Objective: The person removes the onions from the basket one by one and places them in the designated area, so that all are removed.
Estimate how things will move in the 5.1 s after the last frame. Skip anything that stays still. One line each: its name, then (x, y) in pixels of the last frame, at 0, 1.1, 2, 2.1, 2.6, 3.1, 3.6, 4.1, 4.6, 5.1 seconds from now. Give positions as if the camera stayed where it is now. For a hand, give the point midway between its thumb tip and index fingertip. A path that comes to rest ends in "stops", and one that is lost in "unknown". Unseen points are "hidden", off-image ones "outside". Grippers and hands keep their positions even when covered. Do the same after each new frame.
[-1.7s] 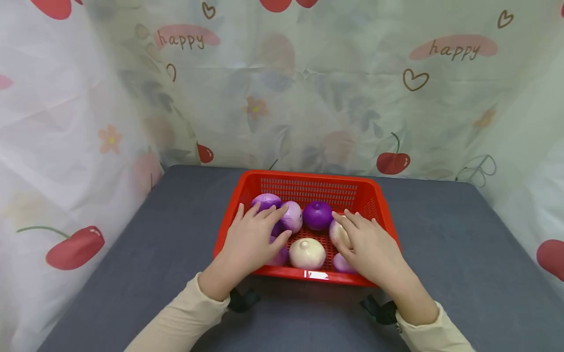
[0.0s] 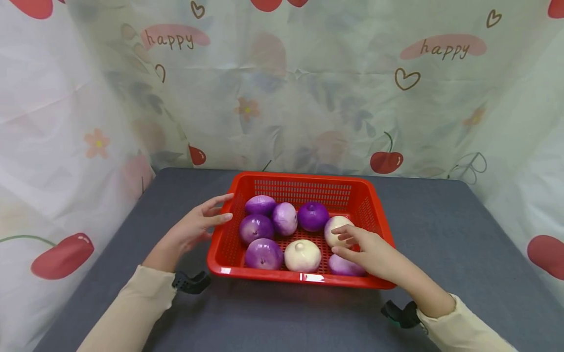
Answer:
purple and white onion: (347, 265) (338, 260) (343, 251) (345, 248) (363, 227) (394, 199) (412, 188) (412, 195) (405, 200) (402, 208)
right hand: (329, 239) (327, 257) (334, 244) (336, 242) (355, 220) (390, 192) (408, 181) (408, 187) (402, 196) (401, 204)

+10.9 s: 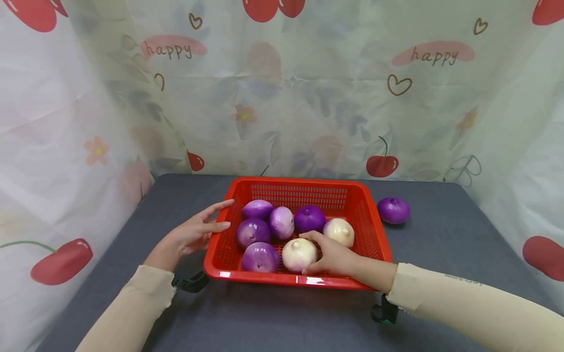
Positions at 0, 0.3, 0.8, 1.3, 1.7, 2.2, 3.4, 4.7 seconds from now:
white and purple onion: (300, 255) (302, 247) (333, 212) (405, 170) (428, 181) (434, 207) hidden (425, 213)
right hand: (300, 250) (302, 242) (333, 208) (405, 170) (427, 179) (431, 203) unknown

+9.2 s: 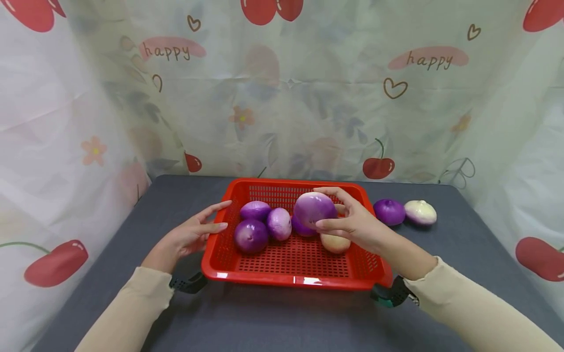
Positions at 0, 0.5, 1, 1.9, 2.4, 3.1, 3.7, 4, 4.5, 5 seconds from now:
white and purple onion: (315, 212) (367, 191) (420, 183) (462, 205) (456, 213) (451, 215) stops
right hand: (314, 206) (369, 176) (418, 176) (455, 200) (450, 212) (449, 214) (448, 215) (447, 215) (449, 214) (453, 180)

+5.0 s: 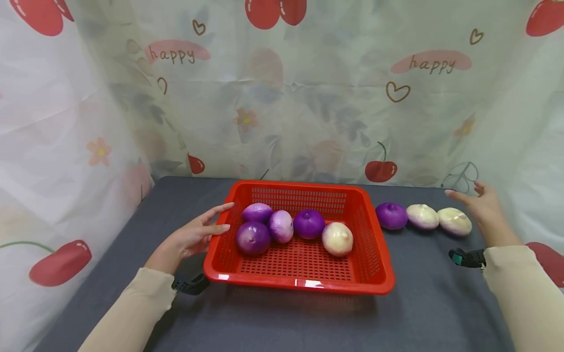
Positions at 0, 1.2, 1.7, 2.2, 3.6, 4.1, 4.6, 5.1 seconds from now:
purple and white onion: (281, 226) (281, 226) (281, 226) (282, 225) (312, 166) (382, 173) (414, 210) (404, 238)
right hand: (456, 183) (288, 185) (278, 207) (276, 218) (313, 165) (382, 171) (406, 205) (400, 233)

